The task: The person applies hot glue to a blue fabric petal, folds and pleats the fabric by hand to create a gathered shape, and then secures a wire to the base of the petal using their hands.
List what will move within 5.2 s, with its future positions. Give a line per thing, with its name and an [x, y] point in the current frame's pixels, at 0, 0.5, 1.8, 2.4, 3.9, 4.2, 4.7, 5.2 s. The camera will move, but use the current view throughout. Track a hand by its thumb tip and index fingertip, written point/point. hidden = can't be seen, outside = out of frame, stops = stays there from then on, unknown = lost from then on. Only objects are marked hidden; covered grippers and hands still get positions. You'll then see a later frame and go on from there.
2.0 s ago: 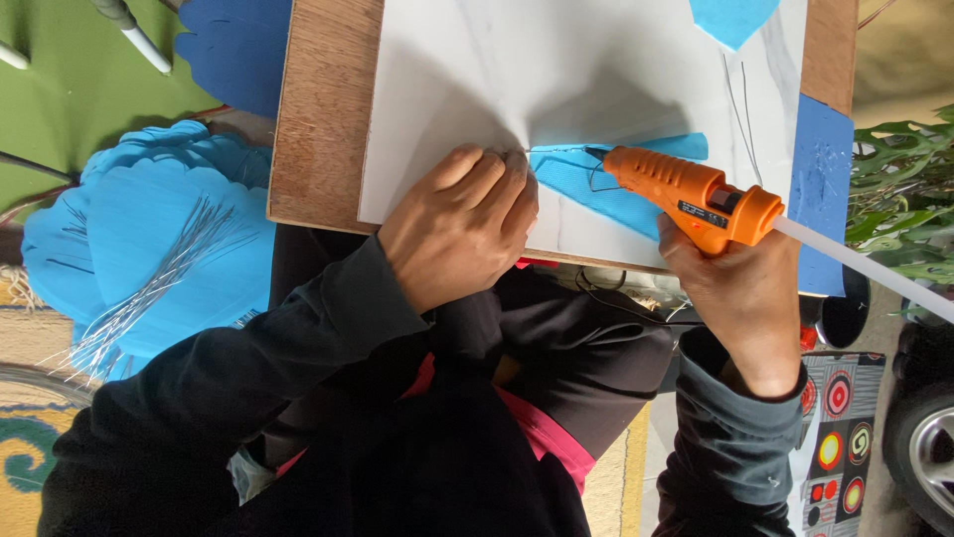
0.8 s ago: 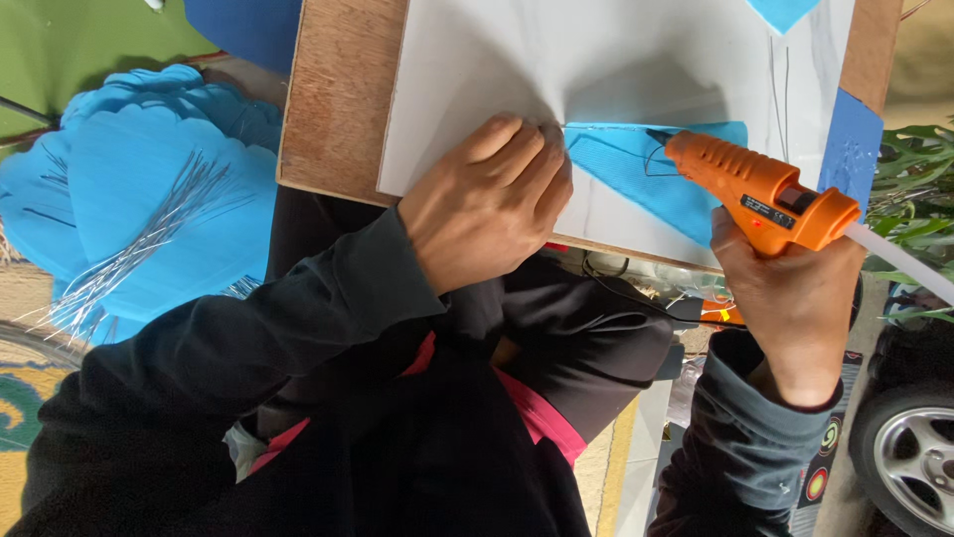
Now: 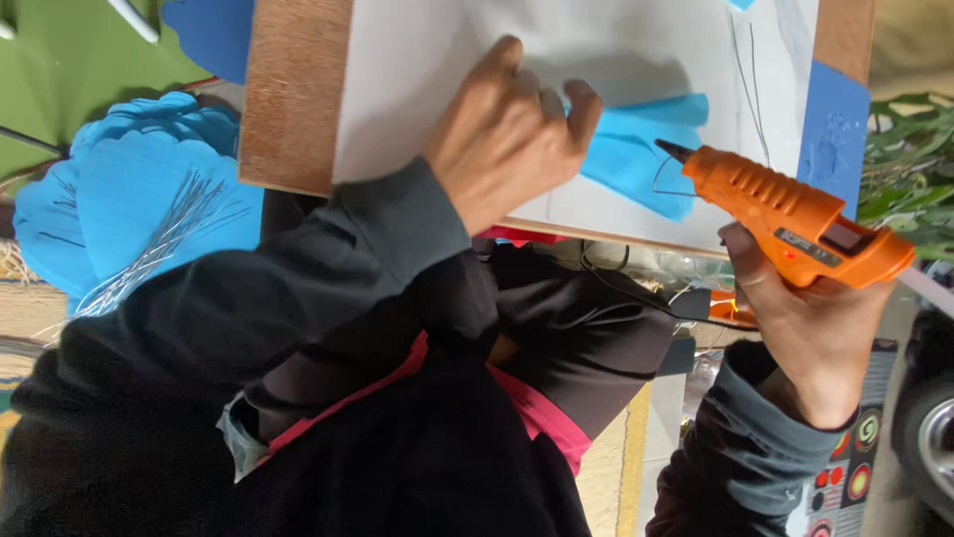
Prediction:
orange hot glue gun: [790, 221] [719, 187] [700, 155] [706, 162] [902, 152] [895, 157] [894, 148] [894, 148]
light blue wired fabric petal: [638, 149] [635, 133] [629, 123] [630, 123] [658, 135] [658, 135] [663, 129] [640, 119]
left hand: [549, 105]/[569, 89] [506, 78]/[535, 120] [534, 83]/[542, 115] [516, 72]/[534, 122] [580, 85]/[528, 123] [577, 84]/[539, 103] [554, 201]/[550, 152] [561, 206]/[530, 142]
right hand: [740, 229]/[767, 230] [683, 207]/[717, 178] [686, 175]/[711, 203] [679, 185]/[708, 197] [861, 155]/[866, 192] [837, 173]/[857, 208] [766, 217]/[811, 189] [599, 123]/[570, 94]

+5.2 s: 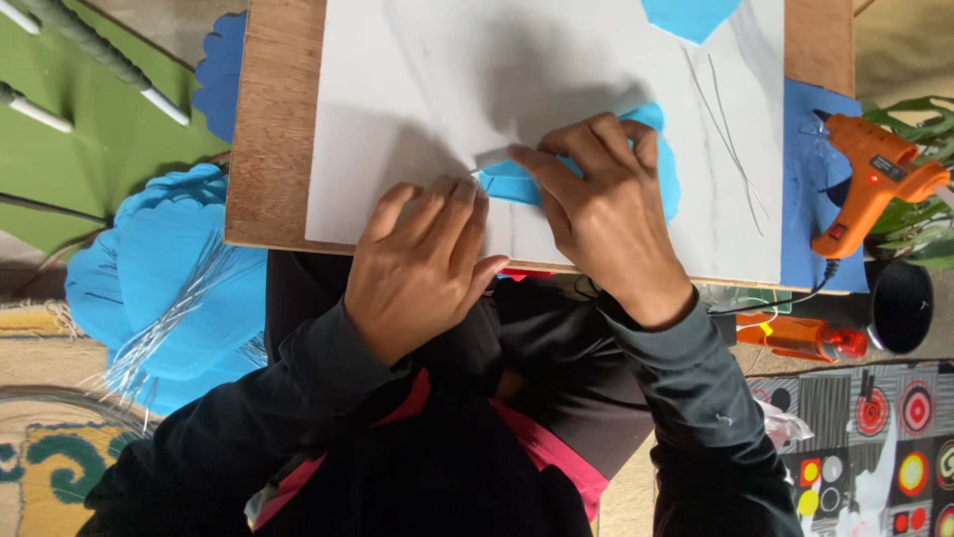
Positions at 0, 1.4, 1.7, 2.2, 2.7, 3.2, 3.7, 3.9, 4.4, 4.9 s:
light blue wired fabric petal: [581, 167] [590, 163] [590, 159] [586, 163] [588, 173] [577, 176] [566, 180] [565, 179] [563, 175] [568, 161]
left hand: [513, 252]/[481, 195] [547, 230]/[540, 170] [558, 230]/[541, 197] [558, 231]/[544, 179] [568, 257]/[539, 187] [533, 259]/[511, 202] [521, 259]/[502, 209] [517, 263]/[499, 216] [515, 256]/[498, 211] [555, 245]/[516, 196]
right hand: [549, 172]/[515, 150] [581, 207]/[570, 155] [579, 205]/[565, 154] [557, 205]/[546, 156] [585, 205]/[541, 152] [566, 203]/[510, 173] [546, 206]/[499, 180] [537, 207]/[497, 177] [564, 212]/[500, 179] [575, 208]/[525, 167]

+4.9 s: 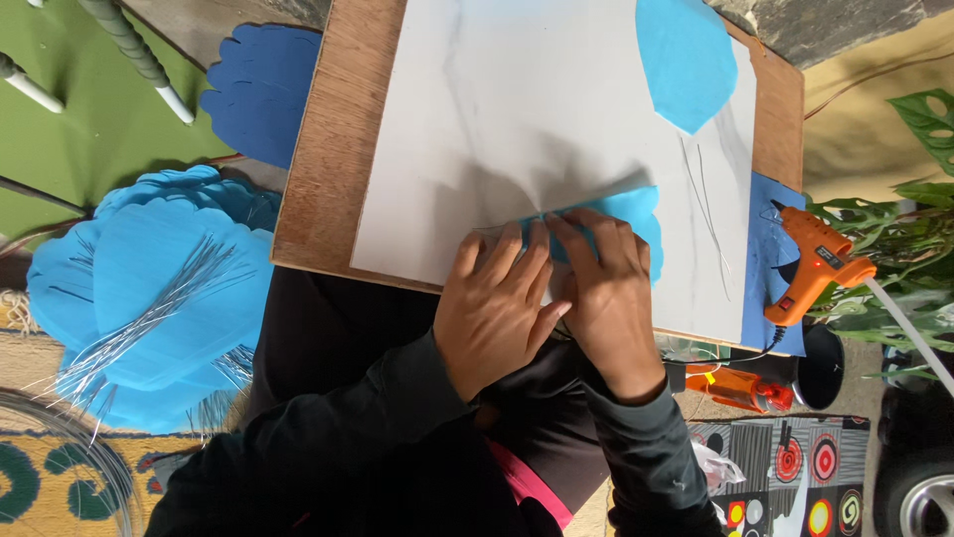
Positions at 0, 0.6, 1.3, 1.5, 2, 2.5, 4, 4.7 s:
light blue wired fabric petal: [593, 228] [590, 227] [591, 227] [590, 226] [591, 225] [587, 219] [584, 200] [598, 200]
left hand: [580, 301]/[545, 252] [583, 274]/[563, 232] [598, 277]/[564, 215] [604, 293]/[566, 221] [527, 303]/[498, 244] [523, 286]/[494, 248] [506, 291]/[495, 243] [509, 294]/[501, 244]
right hand: [590, 267]/[552, 226] [608, 249]/[579, 219] [623, 256]/[586, 212] [618, 253]/[582, 212] [574, 263]/[532, 224] [551, 255]/[519, 230] [563, 266]/[515, 218] [489, 292]/[511, 227]

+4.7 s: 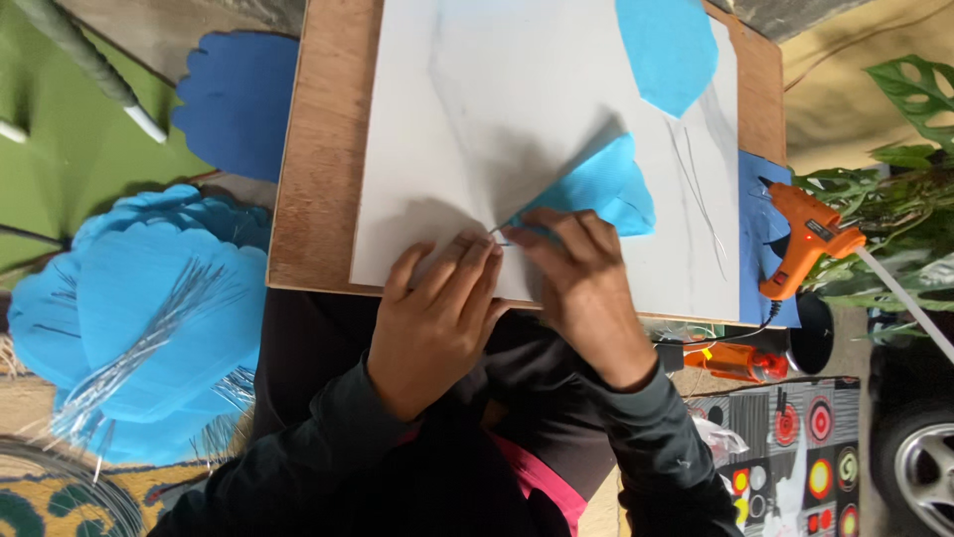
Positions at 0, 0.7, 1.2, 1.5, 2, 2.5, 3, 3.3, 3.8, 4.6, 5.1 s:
light blue wired fabric petal: [593, 197] [590, 217] [588, 213] [584, 199] [601, 242] [584, 231] [596, 247] [596, 251] [592, 247] [593, 242] [590, 238]
left hand: [512, 298]/[499, 249] [532, 305]/[520, 259] [562, 296]/[532, 241] [563, 292]/[532, 238] [588, 289]/[556, 239] [581, 306]/[552, 248] [581, 303]/[558, 253] [571, 294]/[570, 242] [567, 295]/[574, 241] [564, 295]/[574, 240] [557, 299]/[574, 240]
right hand: [491, 298]/[507, 230] [574, 243]/[559, 213] [580, 206]/[573, 200] [560, 180]/[563, 183] [574, 193]/[579, 193] [574, 226]/[579, 213] [575, 197]/[578, 194] [576, 234]/[584, 222] [582, 202]/[581, 209] [583, 187]/[587, 201] [584, 181]/[588, 199]

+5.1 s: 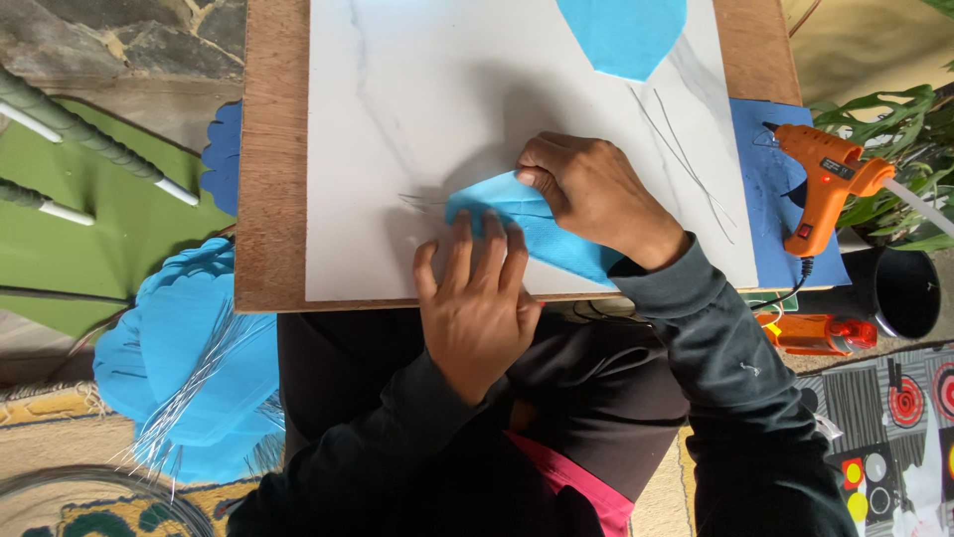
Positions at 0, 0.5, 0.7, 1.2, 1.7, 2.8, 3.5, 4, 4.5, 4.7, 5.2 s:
light blue wired fabric petal: [537, 221] [540, 221] [540, 225] [532, 223] [543, 219] [557, 216] [556, 213] [553, 214] [552, 214] [552, 212] [568, 215]
left hand: [510, 288]/[515, 226] [512, 289]/[520, 212] [516, 285]/[518, 215] [518, 282]/[508, 222] [520, 282]/[514, 219] [542, 258]/[538, 201] [571, 262]/[548, 194] [571, 275]/[557, 207] [582, 272]/[554, 195] stops
right hand: [522, 164]/[532, 182] [522, 165]/[531, 177] [519, 174]/[523, 171] [517, 173]/[522, 169] [585, 198]/[577, 191] [577, 184]/[594, 184] [576, 179]/[588, 172] [574, 175]/[591, 172] [568, 173]/[598, 172] [571, 165]/[600, 169] [646, 218]/[629, 206]

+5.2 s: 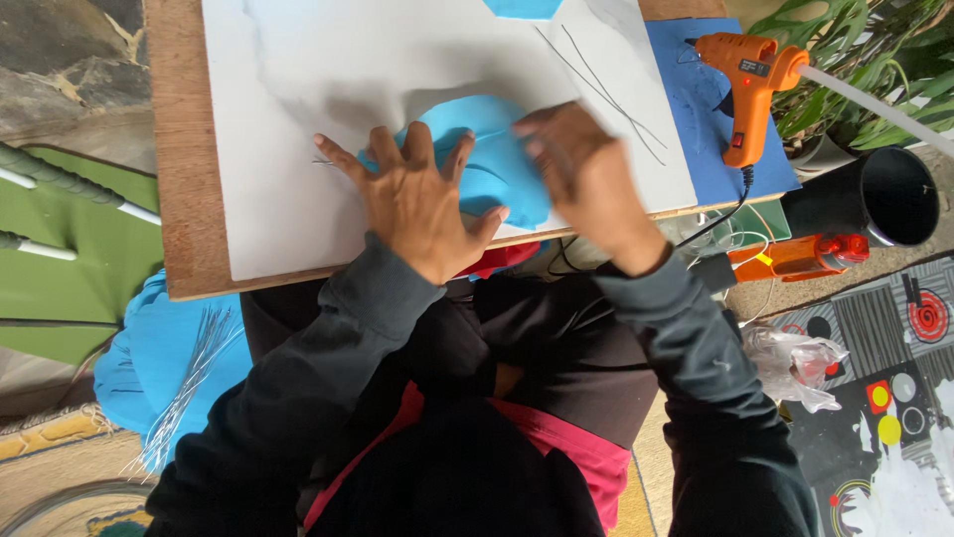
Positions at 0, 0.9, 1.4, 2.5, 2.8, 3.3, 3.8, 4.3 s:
light blue wired fabric petal: [470, 155] [441, 148] [444, 141] [427, 144] [432, 154] [430, 163] [435, 168] [434, 156]
left hand: [506, 211]/[462, 136] [480, 226]/[410, 157] [479, 221]/[425, 145] [452, 248]/[417, 157] [467, 250]/[417, 164] [459, 244]/[419, 158] [468, 246]/[417, 156] [473, 247]/[423, 158]
right hand: [534, 140]/[519, 132] [476, 174]/[451, 146] [468, 185]/[449, 135] [463, 183]/[426, 151] [492, 159]/[434, 141] [433, 145]/[422, 148] [428, 137]/[439, 146] [463, 89]/[459, 100]

